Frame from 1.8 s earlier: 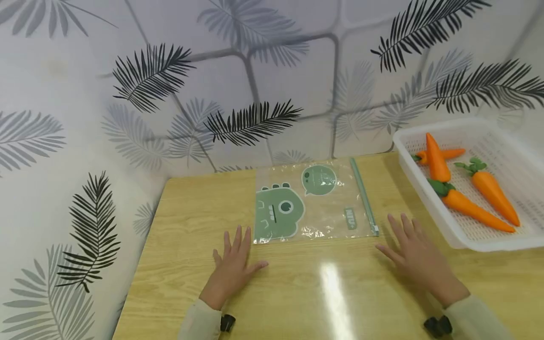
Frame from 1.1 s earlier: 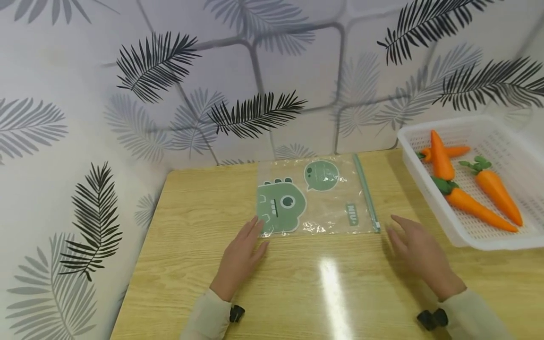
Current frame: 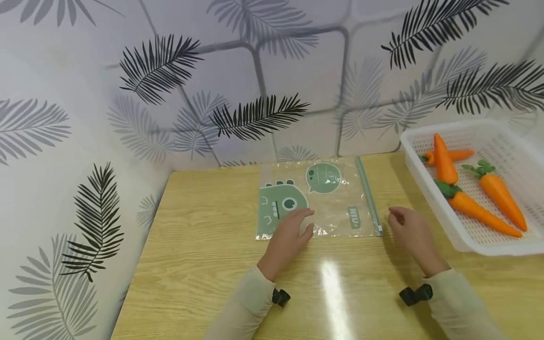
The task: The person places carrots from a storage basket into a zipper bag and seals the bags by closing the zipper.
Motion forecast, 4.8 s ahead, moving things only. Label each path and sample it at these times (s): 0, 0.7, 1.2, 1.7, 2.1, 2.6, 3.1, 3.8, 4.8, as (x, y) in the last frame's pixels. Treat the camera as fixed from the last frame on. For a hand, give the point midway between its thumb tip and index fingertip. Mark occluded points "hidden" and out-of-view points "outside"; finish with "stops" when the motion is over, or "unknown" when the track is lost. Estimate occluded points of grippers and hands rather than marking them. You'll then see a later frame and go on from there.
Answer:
clear zipper bag with green dinosaur print: (318, 198) (318, 198) (318, 198) (316, 198) (313, 199) (313, 198) (309, 206) (304, 207) (301, 207)
left hand: (312, 214) (345, 211) (358, 204) (361, 199) (359, 197) (356, 201) (352, 215) (342, 220) (314, 197)
right hand: (382, 208) (376, 205) (373, 206) (366, 205) (362, 202) (364, 201) (361, 199) (352, 187) (346, 181)

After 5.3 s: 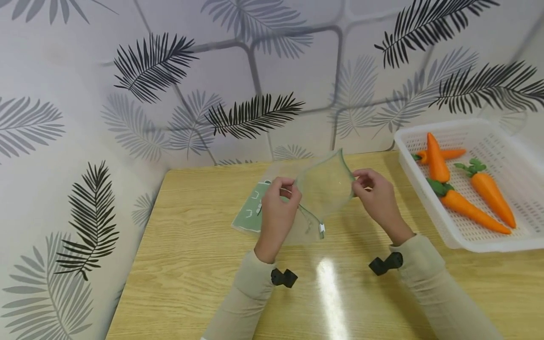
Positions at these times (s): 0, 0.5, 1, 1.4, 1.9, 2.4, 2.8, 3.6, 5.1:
clear zipper bag with green dinosaur print: (294, 200) (286, 202) (283, 204) (283, 211) (288, 215) (287, 211) stops
left hand: (296, 185) (292, 181) (291, 187) (297, 191) (295, 189) (293, 189) (284, 185) (280, 185) (277, 189)
right hand: (348, 178) (341, 178) (340, 180) (338, 183) (333, 185) (337, 189) (347, 197) (425, 173) unknown

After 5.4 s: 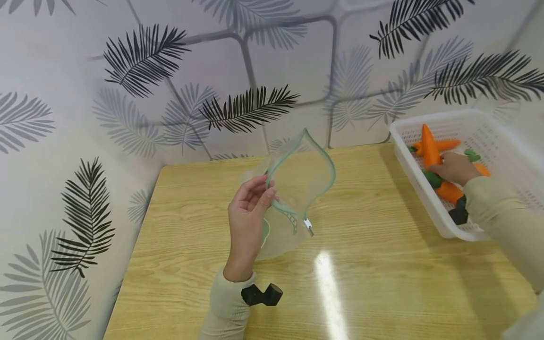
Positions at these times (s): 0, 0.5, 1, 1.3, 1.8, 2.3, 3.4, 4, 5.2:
orange toy carrot with green top: (431, 151) (431, 148) (445, 138) (451, 134) (453, 120) (417, 116) (346, 186) (326, 204) (303, 220)
right hand: (421, 167) (423, 162) (440, 145) (451, 134) (450, 120) (422, 118) (352, 180) (330, 193) (309, 206)

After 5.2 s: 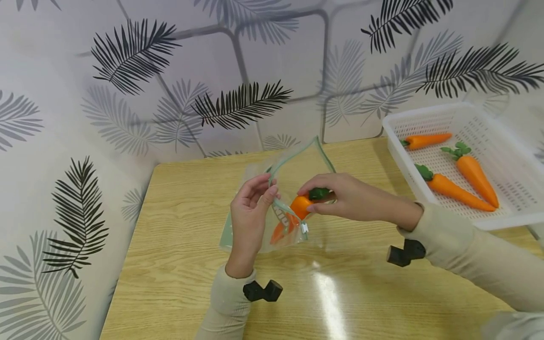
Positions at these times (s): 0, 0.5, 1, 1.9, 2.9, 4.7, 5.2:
clear zipper bag with green dinosaur print: (280, 204) (280, 203) (281, 203) (278, 199) (275, 194) (281, 199) (282, 200)
orange toy carrot with green top: (293, 214) (290, 216) (282, 223) (270, 220) (256, 217) (258, 225) (259, 224)
left hand: (275, 182) (276, 182) (277, 182) (270, 181) (256, 175) (260, 181) (261, 182)
right hand: (303, 201) (300, 203) (293, 207) (314, 186) (399, 149) unknown

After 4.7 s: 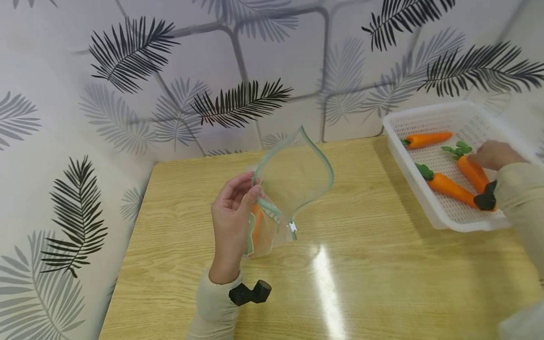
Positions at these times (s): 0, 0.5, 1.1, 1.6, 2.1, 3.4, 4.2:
orange toy carrot with leafy green top: (473, 174) (466, 172) (462, 171) (460, 170) (469, 167) (449, 116) (412, 105)

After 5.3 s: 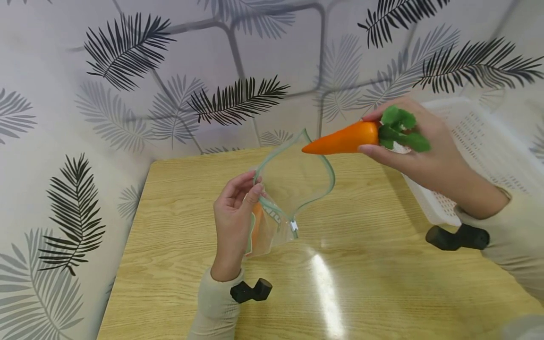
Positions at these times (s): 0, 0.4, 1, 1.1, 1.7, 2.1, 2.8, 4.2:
orange toy carrot with leafy green top: (352, 139) (331, 147) (317, 154) (315, 154) (307, 155) (302, 156) (296, 161) (266, 212)
right hand: (360, 139) (337, 152) (318, 157) (317, 157) (311, 157) (307, 159) (299, 164) (309, 161)

